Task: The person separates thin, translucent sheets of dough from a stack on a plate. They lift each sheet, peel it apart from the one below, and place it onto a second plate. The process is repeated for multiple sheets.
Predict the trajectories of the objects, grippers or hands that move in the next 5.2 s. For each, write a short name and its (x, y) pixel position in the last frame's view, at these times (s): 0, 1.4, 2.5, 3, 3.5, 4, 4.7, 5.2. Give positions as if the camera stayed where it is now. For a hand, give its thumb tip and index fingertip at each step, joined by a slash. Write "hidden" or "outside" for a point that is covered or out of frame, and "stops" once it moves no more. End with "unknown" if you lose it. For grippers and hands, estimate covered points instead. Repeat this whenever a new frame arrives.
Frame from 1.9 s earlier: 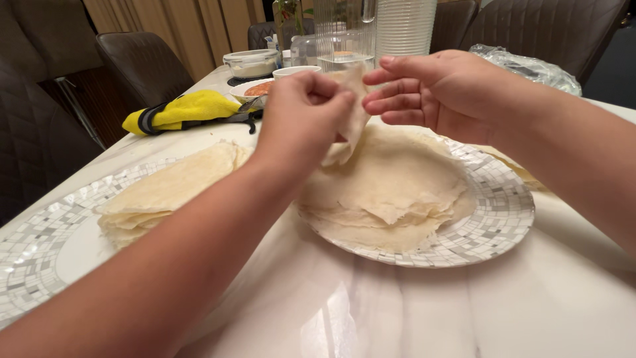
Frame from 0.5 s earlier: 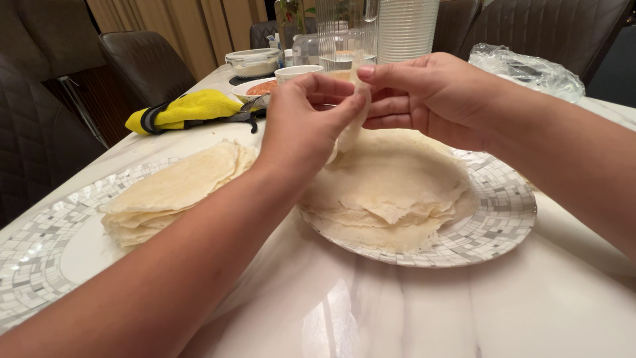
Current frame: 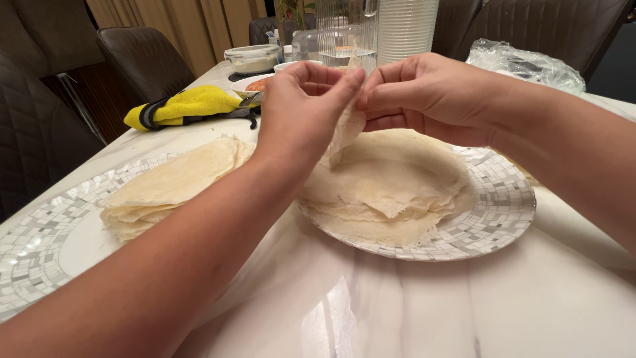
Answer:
thin dough sheets stuck together: (348, 121) (350, 128) (352, 125) (355, 110) (356, 90) (348, 95) (359, 122) (368, 131)
left hand: (360, 74)/(345, 85) (361, 89)/(353, 95) (359, 92)/(333, 98) (340, 91)/(336, 101) (351, 74)/(338, 87) (312, 64)/(309, 85) (332, 77)/(322, 88) (345, 76)/(326, 87)
right hand: (363, 97)/(358, 104) (366, 94)/(365, 110) (361, 100)/(364, 115) (362, 99)/(371, 104) (353, 89)/(348, 100) (367, 71)/(369, 95) (367, 83)/(355, 90) (356, 83)/(351, 86)

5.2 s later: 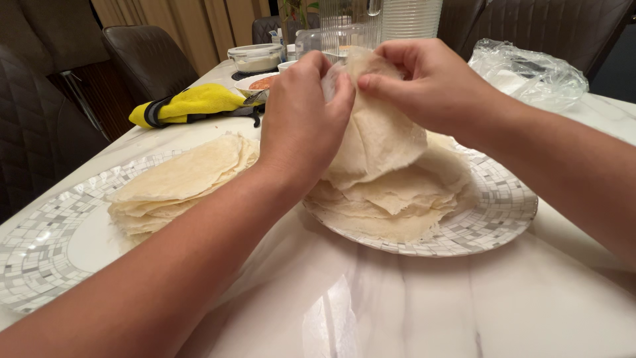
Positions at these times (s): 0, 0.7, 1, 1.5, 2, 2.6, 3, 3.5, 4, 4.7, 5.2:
thin dough sheets stuck together: (373, 129) (369, 108) (378, 127) (369, 86) (385, 71) (395, 58) (410, 49) (450, 47) (479, 57) (515, 57) (483, 56)
thin translucent dough sheet: hidden hidden hidden hidden (321, 85) (319, 68) (311, 63) (310, 63) (283, 66) (411, 39) (373, 157)
left hand: (351, 74)/(332, 84) (313, 57)/(311, 75) (342, 65)/(326, 89) (317, 49)/(319, 63) (309, 55)/(312, 70) (300, 47)/(300, 62) (286, 42)/(287, 59) (280, 47)/(281, 59) (253, 49)/(251, 66) outside (327, 112)/(311, 112)
right hand: (362, 81)/(357, 84) (395, 64)/(386, 81) (363, 74)/(353, 78) (389, 36)/(382, 44) (431, 17)/(415, 40) (459, 9)/(443, 28) outside/(467, 15) (496, 1)/(481, 19) (526, 5)/(518, 21) outside/(530, 8) outside/(491, 9)

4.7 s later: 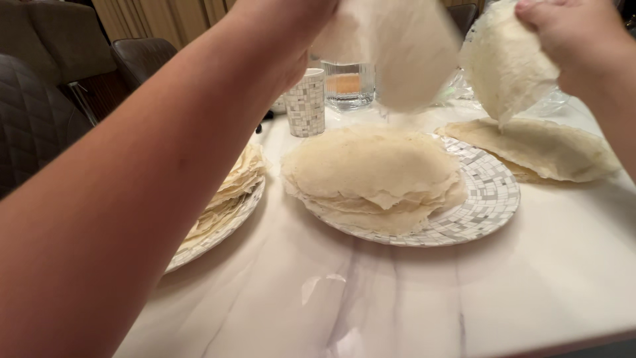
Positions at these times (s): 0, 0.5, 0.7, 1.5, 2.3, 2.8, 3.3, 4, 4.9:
thin dough sheets stuck together: (509, 62) (477, 61) (463, 66) (377, 74) (367, 83) (385, 103) (348, 108) (344, 78) (375, 69)
thin translucent dough sheet: (397, 50) (368, 160) (368, 172) stops
left hand: outside/(341, 8) (326, 118)/(311, 118) (384, 145)/(359, 129) (303, 52)/(298, 63) (307, 46)/(311, 44) (371, 50)/(350, 44) (345, 28)/(334, 31) (281, 32)/(316, 32) (316, 74)/(323, 45)
right hand: (522, 4)/(521, 14) (494, 0)/(483, 16) outside/(471, 12) (433, 29)/(420, 37) (415, 29)/(393, 46) (403, 40)/(392, 39) (401, 19)/(365, 31) (405, 24)/(393, 43) (429, 13)/(423, 14)

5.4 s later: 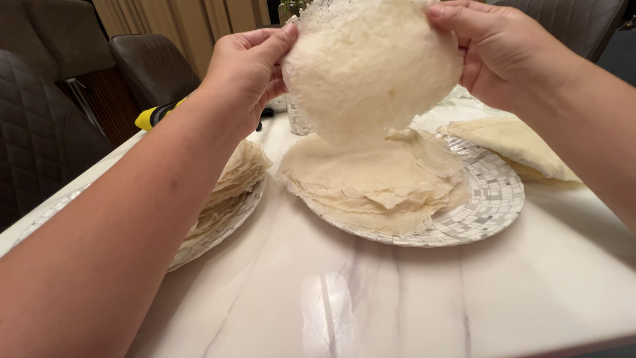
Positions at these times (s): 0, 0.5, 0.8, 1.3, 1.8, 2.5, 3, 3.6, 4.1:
thin dough sheets stuck together: (373, 68) (380, 92) (366, 95) (384, 103) (388, 108) (409, 129) (403, 139) (371, 93) (375, 111)
left hand: (293, 25)/(304, 42) (348, 37)/(351, 44) (350, 35)/(357, 52) (354, 54)/(357, 59) (359, 56)/(368, 66) (366, 75)/(373, 91) (373, 81)/(364, 89) (361, 40)/(345, 32) (364, 74)/(355, 82)
right hand: (436, 10)/(424, 16) (404, 28)/(390, 37) (378, 48)/(369, 42) (380, 43)/(370, 61) (372, 64)/(372, 70) (376, 77)/(380, 83) (378, 76)/(381, 90) (373, 53)/(381, 51) (370, 76)/(368, 82)

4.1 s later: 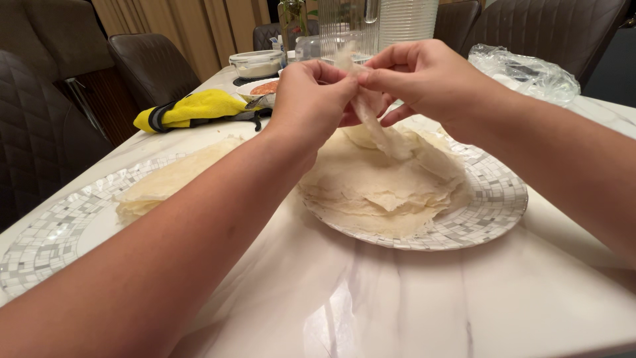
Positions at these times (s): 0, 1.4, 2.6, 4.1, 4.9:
thin dough sheets stuck together: (370, 111) (370, 119) (372, 124) (376, 135) (375, 140)
left hand: (360, 75)/(350, 82) (356, 75)/(349, 92) (355, 84)/(342, 91) (353, 91)/(336, 92) (356, 89)/(339, 90)
right hand: (365, 77)/(363, 82) (370, 76)/(371, 84) (364, 88)/(361, 90) (365, 92)/(376, 84) (368, 92)/(378, 82)

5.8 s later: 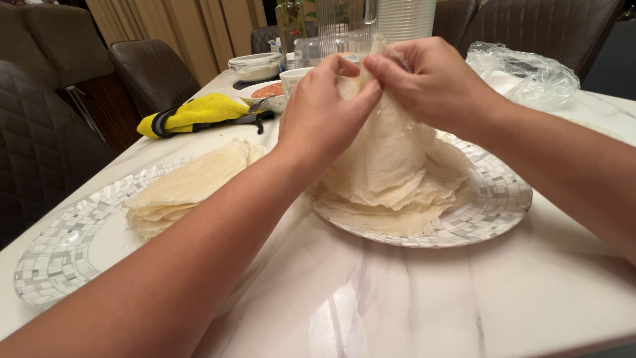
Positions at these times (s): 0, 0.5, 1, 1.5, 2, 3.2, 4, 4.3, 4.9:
thin dough sheets stuck together: (383, 141) (384, 144) (379, 140) (376, 126) (362, 110) (379, 112) (356, 98) (363, 88) (371, 93)
left hand: (380, 78)/(353, 73) (367, 66)/(362, 83) (347, 63)/(341, 74) (356, 57)/(360, 73) (342, 43)/(354, 51) (359, 49)/(354, 62) (305, 27)/(313, 44) (289, 32)/(294, 50) (269, 48)/(271, 66)
right hand: (369, 62)/(373, 92) (378, 60)/(371, 84) (366, 72)/(357, 81) (378, 48)/(365, 73) (371, 60)/(362, 74) (370, 59)/(373, 75) (385, 49)/(377, 63) (394, 43)/(387, 61) (418, 40)/(410, 56)

